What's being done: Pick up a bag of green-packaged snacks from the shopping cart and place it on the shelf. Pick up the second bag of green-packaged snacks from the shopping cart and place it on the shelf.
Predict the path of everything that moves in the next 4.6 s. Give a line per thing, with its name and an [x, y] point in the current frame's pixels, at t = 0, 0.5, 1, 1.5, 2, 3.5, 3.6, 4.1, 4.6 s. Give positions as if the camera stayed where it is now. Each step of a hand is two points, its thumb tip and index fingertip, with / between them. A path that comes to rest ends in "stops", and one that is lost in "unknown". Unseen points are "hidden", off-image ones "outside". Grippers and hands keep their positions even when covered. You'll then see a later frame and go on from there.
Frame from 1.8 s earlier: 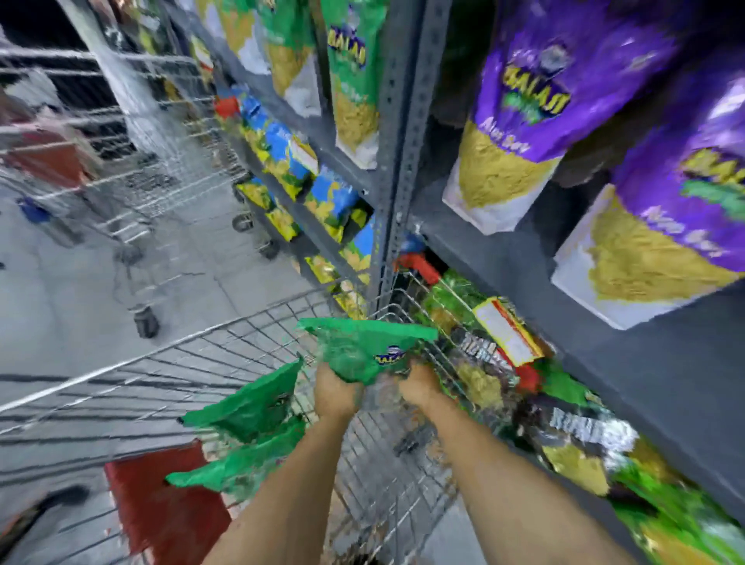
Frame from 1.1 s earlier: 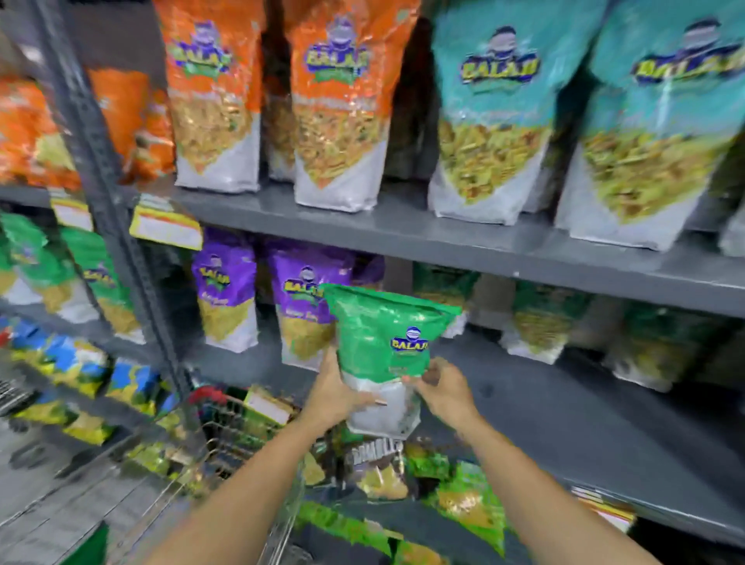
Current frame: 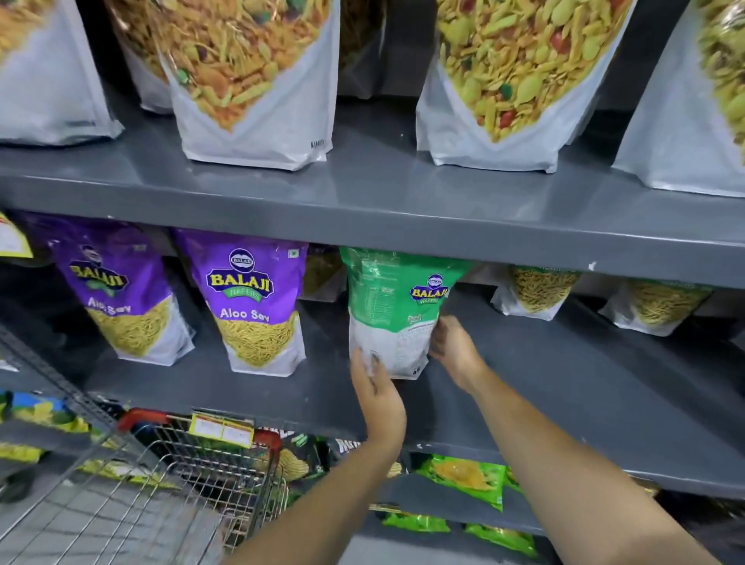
green Balaji Ratlami Sev bag: [396, 310] [402, 315] [386, 295] [394, 298] stops
green Balaji Ratlami Sev bag: outside outside outside outside outside outside [115, 549] [547, 350] [538, 321]
left hand: [375, 361]/[357, 349] [371, 348]/[363, 333] [362, 322]/[357, 313] [348, 328]/[334, 318] outside outside outside [516, 401]/[488, 384] [515, 333]/[491, 330]
right hand: [437, 322]/[419, 325] [441, 297]/[430, 305] [421, 328]/[414, 317] [437, 348]/[456, 326] [229, 545]/[213, 518] outside outside/[188, 546] [552, 404]/[542, 383] [544, 341]/[541, 327]

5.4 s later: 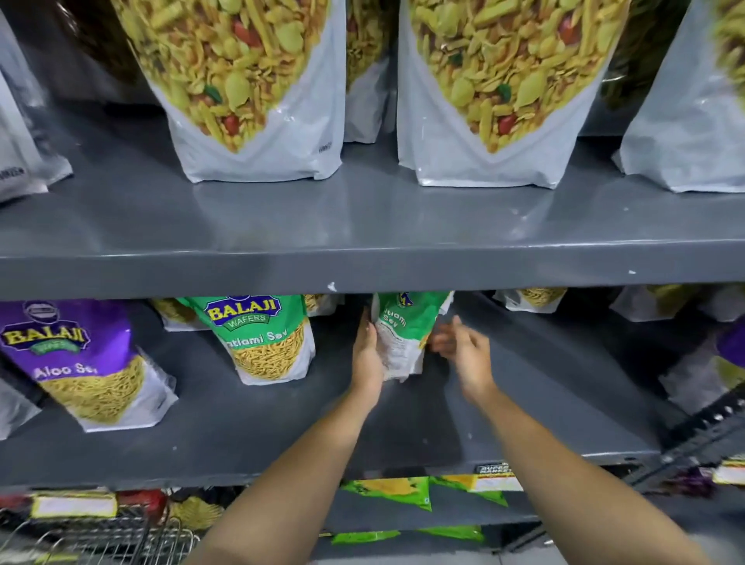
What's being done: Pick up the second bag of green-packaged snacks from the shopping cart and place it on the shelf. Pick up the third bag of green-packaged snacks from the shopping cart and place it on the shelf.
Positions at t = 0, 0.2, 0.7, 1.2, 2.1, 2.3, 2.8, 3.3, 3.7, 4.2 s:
green Balaji Ratlami Sev bag: [404, 328] [405, 327] [394, 316] [393, 317] hidden hidden hidden hidden [401, 315] [401, 315]
green Balaji Ratlami Sev bag: outside outside outside outside outside outside outside outside outside [487, 417]
left hand: [370, 322]/[369, 313] [380, 353]/[361, 343] [363, 322]/[357, 316] [350, 315]/[362, 313] outside outside outside outside outside [451, 398]/[411, 368]
right hand: [451, 319]/[433, 333] [432, 293]/[418, 299] [427, 329]/[408, 320] [428, 348]/[427, 332] outside outside outside outside outside [495, 436]/[491, 403]

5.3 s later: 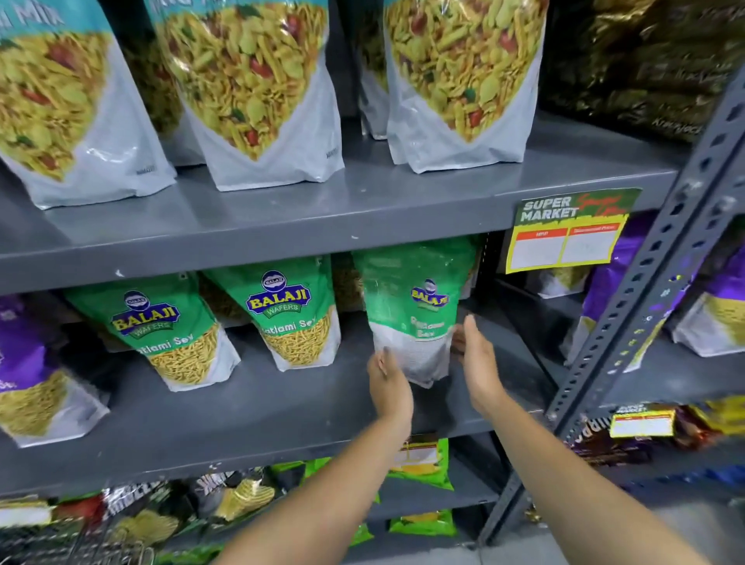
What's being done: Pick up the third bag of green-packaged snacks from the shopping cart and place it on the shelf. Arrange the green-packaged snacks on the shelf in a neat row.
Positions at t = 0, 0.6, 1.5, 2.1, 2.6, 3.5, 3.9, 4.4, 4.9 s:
green Balaji Ratlami Sev bag: [287, 310] [287, 310] [287, 310] [287, 310] [287, 310] [316, 317] [340, 318] stops
green Balaji Ratlami Sev bag: [416, 309] [424, 317] [425, 302] [473, 303] [482, 305] stops
left hand: [385, 353]/[391, 355] [396, 350]/[403, 341] [429, 365]/[398, 326] [476, 368]/[443, 327] [327, 357]/[319, 356] [317, 371]/[292, 335] [338, 377]/[310, 338] [180, 393]/[124, 373] [181, 374]/[169, 345]
right hand: [465, 317]/[438, 333] [457, 320]/[445, 321] [483, 270]/[479, 262] [535, 264]/[533, 255] [484, 336]/[497, 297] [338, 363]/[352, 334] [364, 371]/[375, 334] [253, 411]/[251, 376] [201, 363]/[221, 330]

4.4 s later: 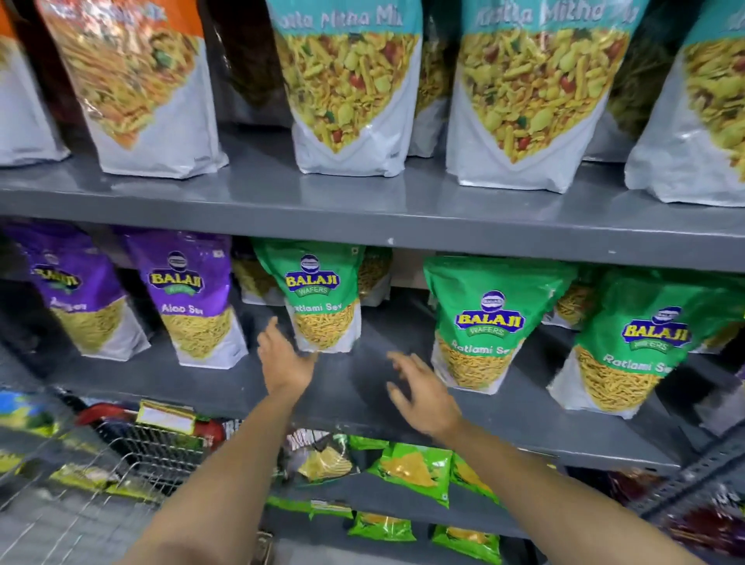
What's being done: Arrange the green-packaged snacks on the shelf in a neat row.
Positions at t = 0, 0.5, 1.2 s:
green Balaji Ratlami Sev bag: [317, 294] [319, 298] [342, 313]
left hand: [321, 353]/[278, 323] [324, 336]/[308, 308] [342, 360]/[324, 322]
right hand: [390, 385]/[389, 354] [339, 330]/[355, 305] [361, 352]/[381, 324]

